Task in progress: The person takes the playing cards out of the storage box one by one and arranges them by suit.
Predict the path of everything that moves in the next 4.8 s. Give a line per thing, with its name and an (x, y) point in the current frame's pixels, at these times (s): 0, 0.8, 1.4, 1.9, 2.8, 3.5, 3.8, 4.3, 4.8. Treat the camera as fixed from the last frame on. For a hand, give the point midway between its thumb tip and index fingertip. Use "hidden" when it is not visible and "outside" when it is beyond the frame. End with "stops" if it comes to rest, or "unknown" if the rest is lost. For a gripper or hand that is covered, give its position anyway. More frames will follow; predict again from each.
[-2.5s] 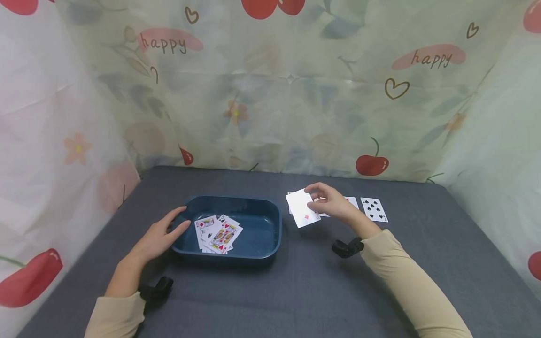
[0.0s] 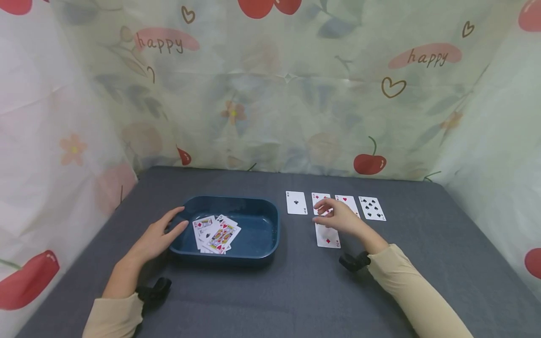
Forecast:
king of hearts card: (222, 235) (222, 235) (222, 235) (222, 235) (223, 238) (227, 241) (225, 243) (222, 226) (241, 207)
right hand: (313, 214) (259, 203) (226, 208) (217, 219) (223, 231) (228, 235) (228, 230) (225, 214) (246, 198)

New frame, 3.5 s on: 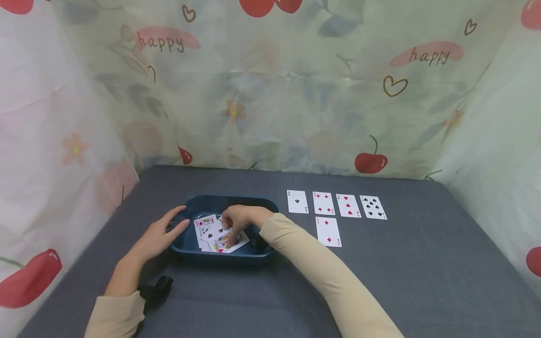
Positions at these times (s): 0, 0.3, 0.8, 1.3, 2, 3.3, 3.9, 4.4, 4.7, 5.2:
king of hearts card: (228, 240) (226, 242) (223, 225) (242, 206) (280, 199) (352, 218) (359, 229) stops
right hand: (229, 234) (229, 229) (227, 213) (247, 197) (284, 192) (354, 212) (360, 223) (361, 228) (361, 229) (352, 218)

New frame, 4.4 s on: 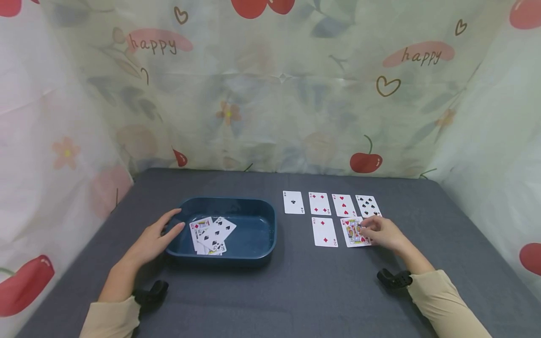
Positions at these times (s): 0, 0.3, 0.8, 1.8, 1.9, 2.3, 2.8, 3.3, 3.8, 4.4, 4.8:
seven of spades card: (216, 233) (216, 233) (216, 233) (216, 233) (216, 233) (216, 233) (216, 233) (219, 235) (219, 236) (220, 217) (232, 211)
right hand: (357, 228) (357, 229) (347, 218) (234, 207) (227, 209) (214, 219) (213, 227) (216, 231) (217, 226) (225, 206) (238, 202)

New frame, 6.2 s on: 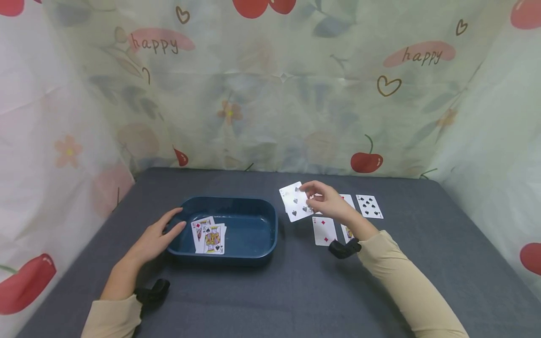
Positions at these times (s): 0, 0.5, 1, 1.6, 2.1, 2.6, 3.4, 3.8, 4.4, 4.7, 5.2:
seven of spades card: (296, 202) (331, 203) (361, 210) (381, 223) (382, 230) stops
right hand: (303, 195) (337, 197) (363, 204) (381, 217) (383, 225) (382, 228) (375, 219) (331, 204) (246, 201) (224, 208) (214, 222)

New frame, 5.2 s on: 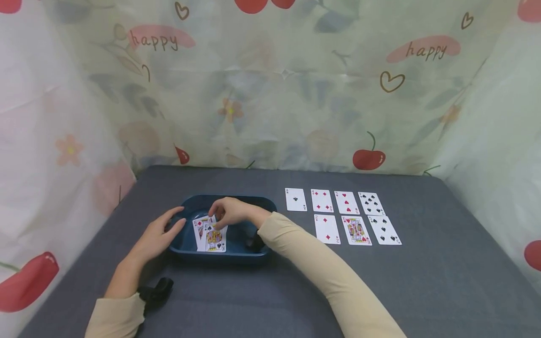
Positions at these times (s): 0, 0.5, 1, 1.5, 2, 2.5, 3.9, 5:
jack of spades card: (215, 238) (215, 237) (213, 236) (213, 224) (230, 213) (260, 206) (336, 209) (387, 238)
right hand: (215, 221) (217, 226) (217, 224) (215, 207) (233, 197) (260, 192) (333, 194) (379, 219)

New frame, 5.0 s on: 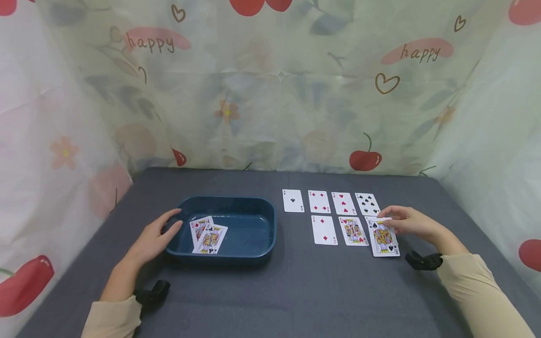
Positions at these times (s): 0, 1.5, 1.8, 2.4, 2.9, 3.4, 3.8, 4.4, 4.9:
jack of spades card: (383, 238) (396, 265) stops
right hand: (376, 220) (386, 246) (386, 244) (339, 212) (275, 199) (234, 204) (216, 221) (206, 233) (209, 236)

